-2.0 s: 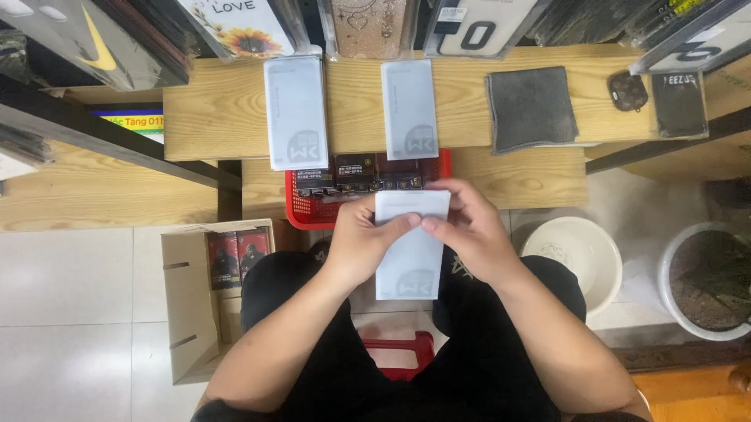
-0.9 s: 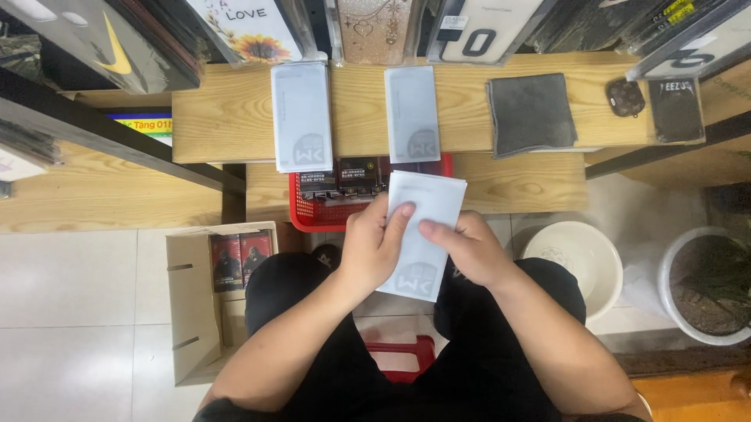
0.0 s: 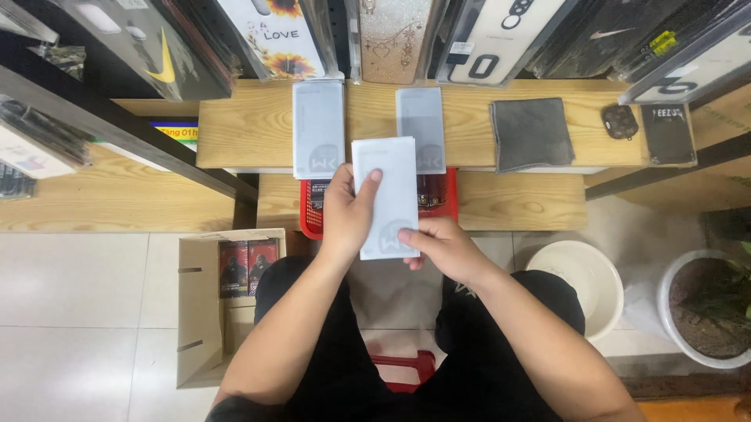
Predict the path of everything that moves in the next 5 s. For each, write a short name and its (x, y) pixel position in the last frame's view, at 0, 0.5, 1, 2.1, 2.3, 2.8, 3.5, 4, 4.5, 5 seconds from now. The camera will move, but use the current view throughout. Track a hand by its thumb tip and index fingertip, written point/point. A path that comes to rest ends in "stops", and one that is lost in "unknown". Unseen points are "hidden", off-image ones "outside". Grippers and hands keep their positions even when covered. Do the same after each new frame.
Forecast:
white WK paper sleeve: (386, 197) (309, 125) (319, 131) stops
white WK paper sleeve: (421, 129) (421, 129) (421, 129) (419, 131) (420, 132) (421, 137) (398, 202) (408, 206) (427, 245) (452, 281)
black glass screen protector: hidden hidden hidden hidden hidden hidden hidden (410, 147) (434, 179) (478, 213)
left hand: (372, 171)/(373, 177) (304, 138)/(303, 125) (325, 153)/(308, 134) (420, 169)/(402, 152) (420, 163)/(402, 150) (404, 161)/(388, 148) (364, 170)/(437, 186) (381, 187)/(449, 199) (410, 212)/(456, 220) (438, 257)/(494, 267)
right hand: (398, 234)/(395, 246) (428, 154)/(447, 166) (428, 163)/(445, 163) (440, 161)/(442, 157) (435, 161)/(443, 159) (429, 168)/(434, 163) (394, 243)/(393, 266) (403, 242)/(398, 243) (480, 197)/(430, 172) (527, 181)/(473, 161)

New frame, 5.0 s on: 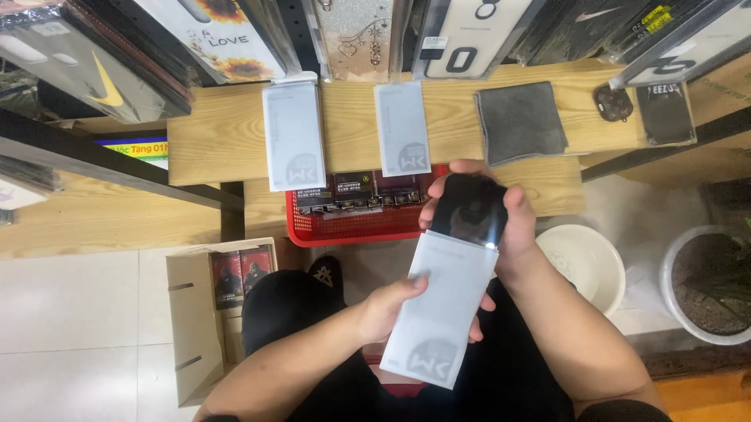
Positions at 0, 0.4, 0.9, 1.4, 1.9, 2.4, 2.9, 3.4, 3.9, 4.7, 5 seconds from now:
white WK paper sleeve: (439, 309) (442, 309) (431, 301) (405, 288) (389, 258) (358, 234) (354, 233) (393, 262) (360, 236) (393, 261) (376, 245)
black glass screen protector: (465, 229) (509, 185) (495, 194) (417, 276) (398, 253) (363, 234) (359, 231) (399, 263) (366, 234) (398, 265) (381, 246)
left hand: (424, 280)/(486, 280) (430, 280)/(492, 287) (405, 252)/(477, 267) (388, 227)/(458, 253) (359, 200)/(425, 208) (315, 186)/(381, 180) (313, 191)/(385, 192) (377, 212)/(429, 219) (321, 194)/(395, 197) (370, 220)/(436, 237) (347, 195)/(410, 198)
right hand: (515, 192)/(455, 170) (598, 126)/(536, 113) (578, 130)/(511, 118) (473, 188)/(426, 170) (423, 230)/(405, 177) (388, 322)/(354, 264) (383, 343)/(345, 297) (428, 255)/(401, 194) (385, 358)/(342, 307) (433, 253)/(405, 190) (402, 309)/(373, 241)

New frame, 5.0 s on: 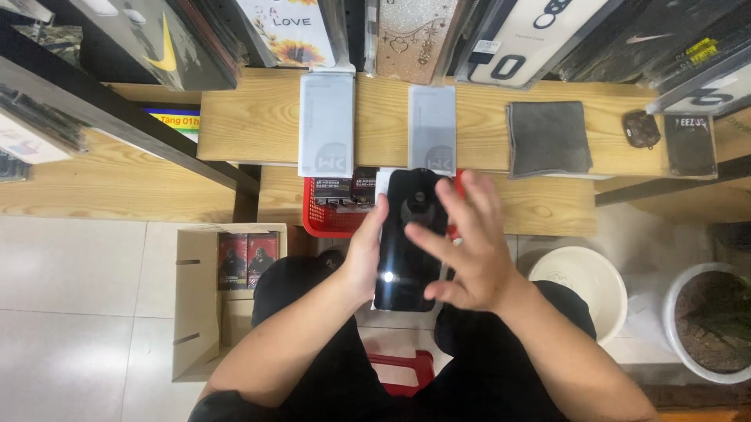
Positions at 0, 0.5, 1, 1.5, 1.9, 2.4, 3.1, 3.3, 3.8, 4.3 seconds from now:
white WK paper sleeve: (404, 239) (397, 234) (417, 256) (421, 259) (415, 246) (405, 240) (351, 198) (352, 199) (363, 208) (353, 207)
black glass screen protector: (411, 240) (403, 230) (427, 255) (431, 259) (422, 245) (415, 239) (348, 192) (350, 193) (369, 199) (357, 198)
left hand: (383, 187)/(442, 197) (369, 183)/(434, 195) (407, 217)/(444, 210) (418, 220)/(450, 212) (403, 204)/(451, 207) (386, 188)/(432, 199) (303, 160)/(360, 149) (303, 162)/(360, 145) (313, 163)/(379, 144) (288, 160)/(373, 143)
right hand: (426, 304)/(404, 234) (400, 314)/(369, 264) (436, 279)/(410, 217) (451, 256)/(440, 189) (454, 238)/(457, 168) (460, 257)/(448, 177) (443, 317)/(399, 250) (435, 324)/(396, 258) (414, 336)/(383, 278) (436, 308)/(412, 247)

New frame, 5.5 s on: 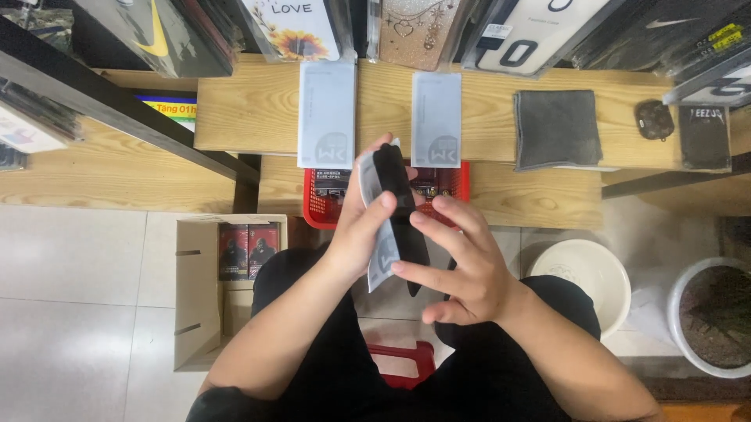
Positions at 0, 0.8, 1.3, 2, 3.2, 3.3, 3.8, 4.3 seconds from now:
white WK paper sleeve: (378, 223) (416, 222) (410, 213) (402, 209) (411, 206) (413, 208) (427, 210) (423, 212)
black glass screen protector: (401, 217) (435, 234) (444, 229) (507, 220) (495, 215) (496, 216) (506, 221) (497, 220)
left hand: (388, 194)/(385, 138) (460, 253)/(437, 167) (442, 222)/(419, 157) (396, 181)/(413, 189) (417, 186)/(415, 200) (419, 188)/(415, 202) (425, 215)/(421, 215) (416, 217)/(418, 217)
right hand: (425, 333)/(392, 274) (457, 246)/(449, 186) (477, 208)/(443, 170) (579, 199)/(466, 196) (551, 177)/(452, 185) (554, 188)/(457, 188) (558, 236)/(511, 164) (540, 226)/(501, 158)

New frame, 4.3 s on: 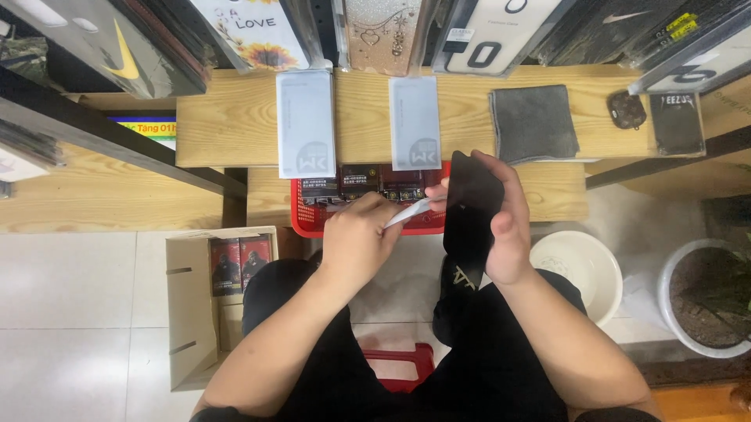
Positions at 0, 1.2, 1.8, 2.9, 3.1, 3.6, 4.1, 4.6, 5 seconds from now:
white WK paper sleeve: (405, 215) (402, 232) (396, 226) (392, 246) (390, 255) (393, 261) (413, 249) (412, 244) (405, 237)
black glass screen protector: (472, 218) (499, 193) (482, 189) (427, 192) (427, 195) (417, 196) hidden hidden hidden
left hand: (398, 220)/(400, 219) (409, 214)/(416, 212) (409, 219)/(417, 216) (400, 208)/(411, 214) (402, 209)/(410, 226) (400, 199)/(411, 227) (416, 215)/(421, 200) (426, 227)/(425, 208) (414, 212)/(410, 196)
right hand: (510, 220)/(473, 157) (565, 169)/(535, 131) (551, 161)/(533, 147) (428, 209)/(460, 156) (426, 213)/(451, 162) (418, 225)/(429, 184) (424, 224)/(429, 191) (427, 219)/(428, 191) (409, 228)/(410, 196)

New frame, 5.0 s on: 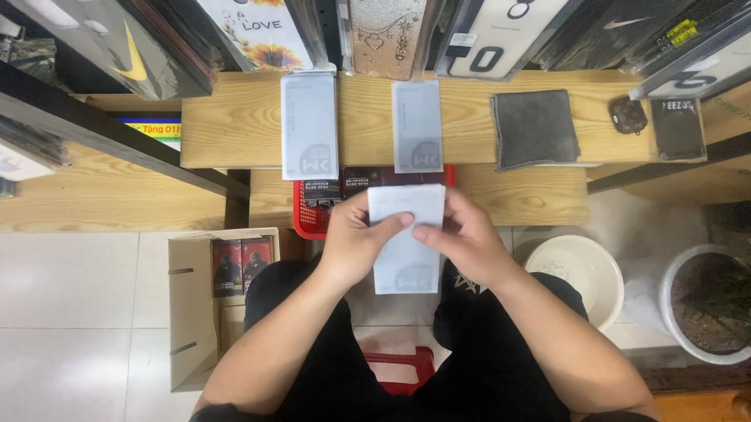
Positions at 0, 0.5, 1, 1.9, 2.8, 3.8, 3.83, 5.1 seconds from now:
white WK paper sleeve: (407, 239) (375, 224) (389, 212) (424, 247) (424, 192) (361, 157) (352, 151) (309, 128)
left hand: (416, 214)/(412, 199) (332, 181)/(344, 196) (372, 183)/(380, 195) (429, 228)/(412, 235) (413, 211)/(415, 217) (350, 176)/(326, 137) (340, 170)/(321, 136) (436, 258)/(447, 230)
right hand: (411, 230)/(412, 198) (382, 276)/(389, 287) (387, 269)/(385, 272) (461, 191)/(451, 215) (418, 213)/(407, 238) (415, 222)/(413, 238) (415, 225)/(413, 240) (430, 167)/(445, 178)

